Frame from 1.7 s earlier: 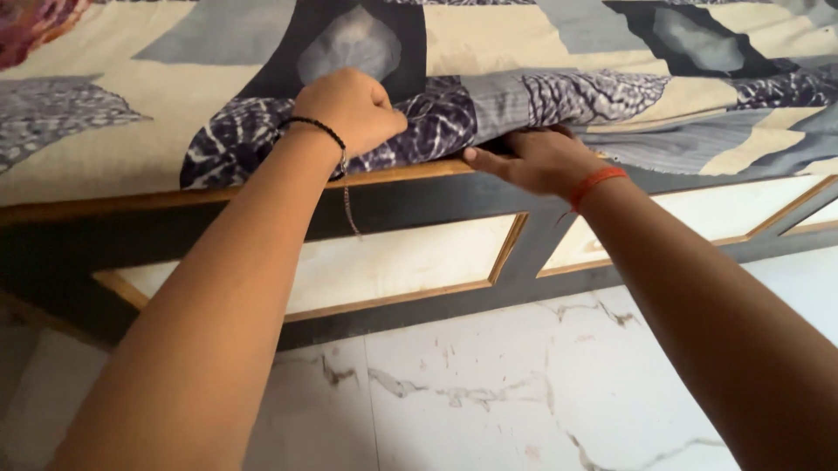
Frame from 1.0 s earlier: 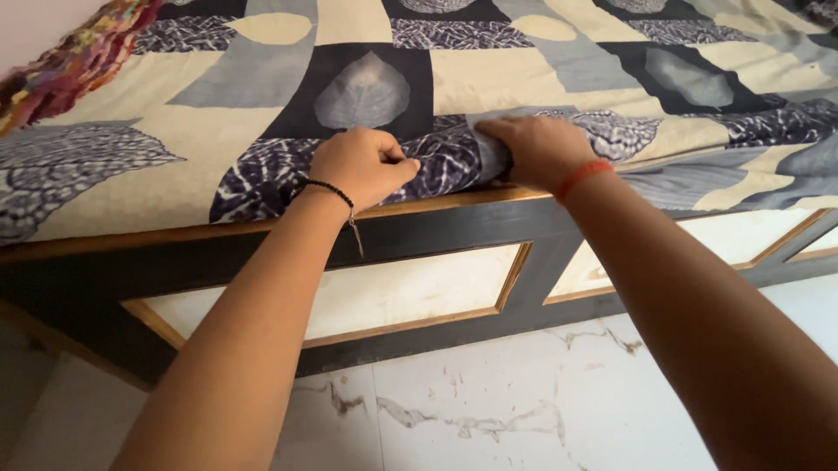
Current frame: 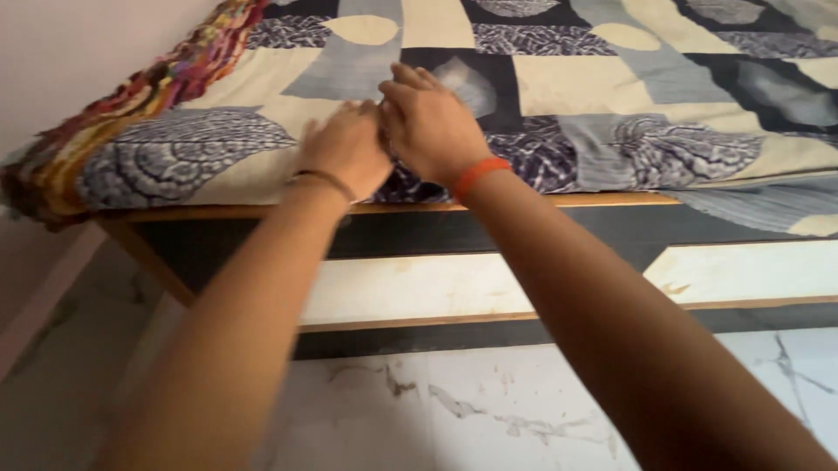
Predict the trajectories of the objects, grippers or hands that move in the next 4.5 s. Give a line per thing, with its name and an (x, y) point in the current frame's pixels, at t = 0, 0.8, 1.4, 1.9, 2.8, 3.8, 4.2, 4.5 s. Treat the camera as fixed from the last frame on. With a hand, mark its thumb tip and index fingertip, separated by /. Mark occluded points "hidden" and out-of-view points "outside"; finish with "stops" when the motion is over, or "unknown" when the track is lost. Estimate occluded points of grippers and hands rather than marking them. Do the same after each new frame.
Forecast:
leaf-patterned patchwork bedsheet: (524, 105) (467, 89) (462, 91) (481, 85) (552, 74) (742, 109) (725, 105) (724, 99)
left hand: (385, 135)/(382, 115) (121, 154)/(94, 135) (149, 155)/(105, 155) (112, 161)/(78, 164) (342, 121)/(336, 117) (738, 184)/(697, 157) (745, 176)/(702, 150) (745, 176)/(703, 150)
right hand: (385, 102)/(384, 88) (450, 171)/(447, 147) (443, 164)/(451, 136) (442, 165)/(450, 137) (593, 179)/(591, 150) (797, 190)/(803, 167) stops

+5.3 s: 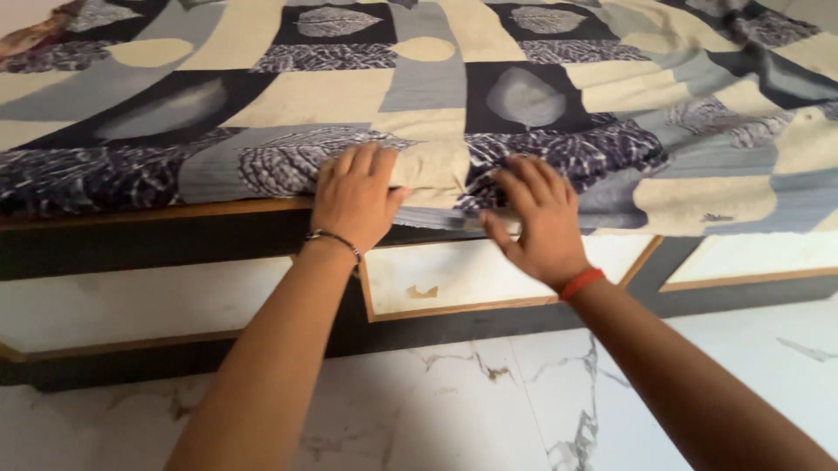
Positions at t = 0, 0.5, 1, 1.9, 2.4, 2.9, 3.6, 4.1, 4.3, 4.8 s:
leaf-patterned patchwork bedsheet: (432, 111) (471, 114) (416, 117) (401, 114) (405, 112) (392, 121) (379, 114) (379, 120) (391, 125) (391, 104)
left hand: (406, 189)/(393, 151) (388, 192)/(398, 182) (342, 203)/(338, 201) (320, 180)/(298, 160) (314, 177)/(298, 166) (293, 166)/(293, 159) (292, 167)/(294, 162) (294, 167)/(294, 162) (290, 169)/(294, 164) (296, 176)/(292, 160)
right hand: (485, 217)/(496, 172) (486, 235)/(477, 213) (447, 230)/(432, 209) (343, 239)/(348, 207) (350, 352)/(340, 330) (346, 223)/(370, 186) (330, 249)/(326, 197) (322, 234)/(328, 181) (380, 231)/(402, 181) (392, 212)/(404, 201)

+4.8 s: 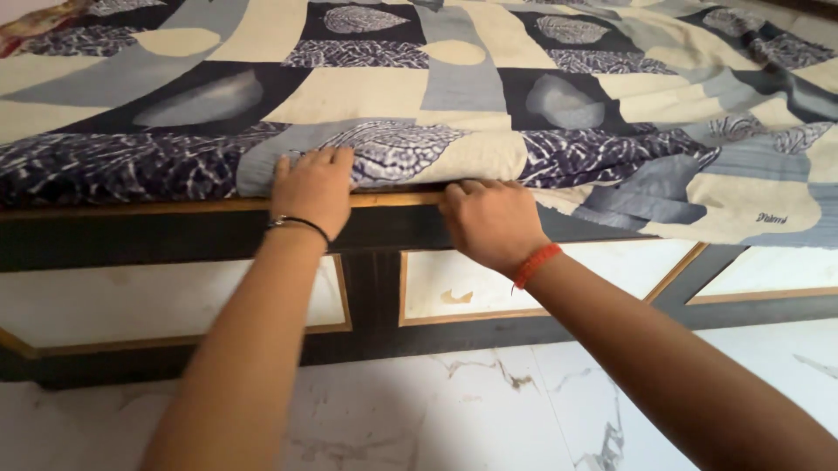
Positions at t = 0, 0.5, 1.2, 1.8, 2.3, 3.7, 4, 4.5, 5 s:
leaf-patterned patchwork bedsheet: (452, 105) (441, 111) (515, 124) (536, 120) (560, 120) (537, 129) (527, 118) (534, 114) (520, 122)
left hand: (347, 174)/(343, 158) (339, 200)/(310, 161) (547, 191)/(519, 168) (532, 237)/(549, 154) (553, 202)/(573, 196) (515, 160)/(507, 147) (514, 156)/(512, 145) (529, 156)/(519, 143) (533, 162)/(519, 150)
right hand: (447, 214)/(456, 204) (399, 217)/(420, 166) (588, 226)/(584, 194) (628, 213)/(616, 201) (627, 235)/(646, 195) (554, 216)/(557, 184) (533, 175)/(547, 180) (543, 220)/(530, 194) (516, 200)/(525, 203)

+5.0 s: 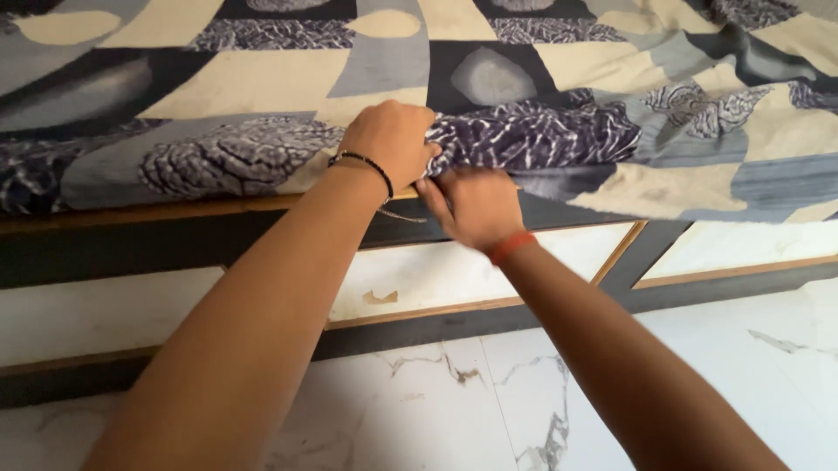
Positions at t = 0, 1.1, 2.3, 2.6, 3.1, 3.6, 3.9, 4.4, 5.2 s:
leaf-patterned patchwork bedsheet: (419, 102) (416, 93) (497, 25) (502, 34) (497, 4) (563, 20) (584, 37) (650, 101) (661, 110)
left hand: (436, 147)/(421, 134) (351, 159)/(354, 131) (475, 194)/(477, 169) (455, 204)/(467, 177) (527, 166)/(489, 153) (646, 153)/(609, 139) (620, 146)/(602, 142) (642, 144)/(628, 132) (637, 189)/(653, 183)
right hand: (422, 190)/(441, 192) (492, 126)/(482, 102) (638, 185)/(638, 141) (637, 197)/(627, 163) (641, 188)/(639, 166) (665, 187)/(651, 160) (667, 181)/(654, 159) (707, 197)/(719, 169) (736, 208)/(742, 182)

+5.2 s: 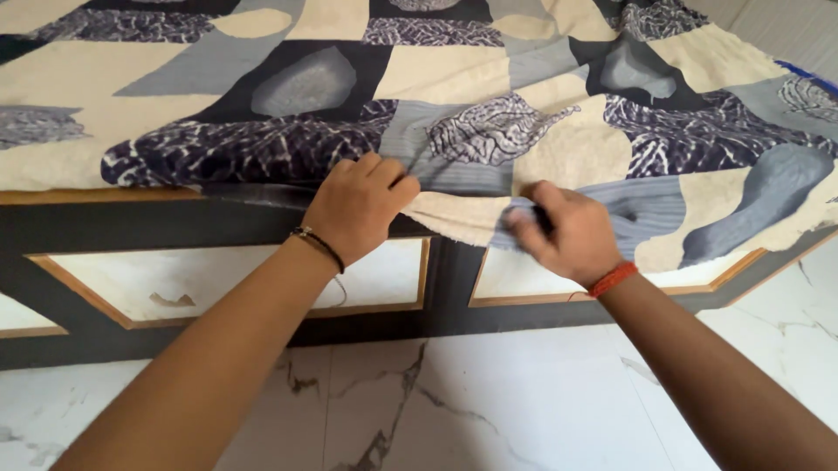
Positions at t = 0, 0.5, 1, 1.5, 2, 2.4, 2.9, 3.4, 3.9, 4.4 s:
leaf-patterned patchwork bedsheet: (419, 118) (424, 113) (397, 98) (404, 99) (428, 91) (423, 92) (404, 90) stops
left hand: (393, 201)/(405, 195) (403, 170)/(388, 165) (371, 162)/(370, 138) (368, 189)/(348, 193) (379, 172)/(350, 177) (380, 167)/(357, 173) (362, 167)/(351, 175) (392, 151)/(360, 143) (382, 121)/(366, 132) (426, 157)/(413, 169)
right hand: (516, 229)/(526, 201) (506, 248)/(515, 233) (480, 217)/(471, 198) (462, 213)/(467, 175) (471, 202)/(484, 165) (470, 215)/(469, 180) (432, 173)/(447, 136) (452, 158)/(466, 154) (447, 153)/(463, 134) (445, 185)/(453, 169)

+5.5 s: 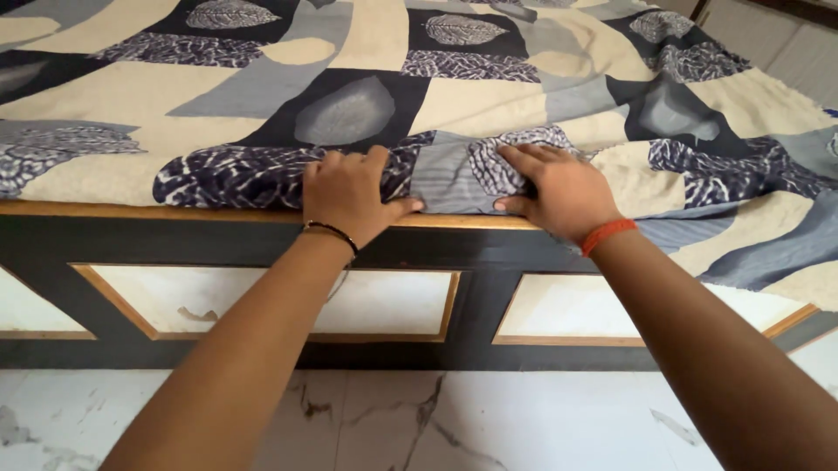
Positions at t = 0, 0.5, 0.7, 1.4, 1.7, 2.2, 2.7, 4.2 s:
left hand: (420, 207)/(381, 172) (468, 232)/(460, 175) (463, 232)/(459, 175) (444, 211)/(422, 161) (424, 168)/(399, 159) (383, 180)/(356, 151) (375, 176)/(382, 164) (408, 168)/(404, 158)
right hand: (497, 210)/(503, 148) (555, 221)/(539, 179) (556, 238)/(557, 179) (646, 189)/(643, 165) (565, 211)/(573, 160) (502, 199)/(519, 160) (509, 215)/(521, 166) (532, 220)/(543, 181)

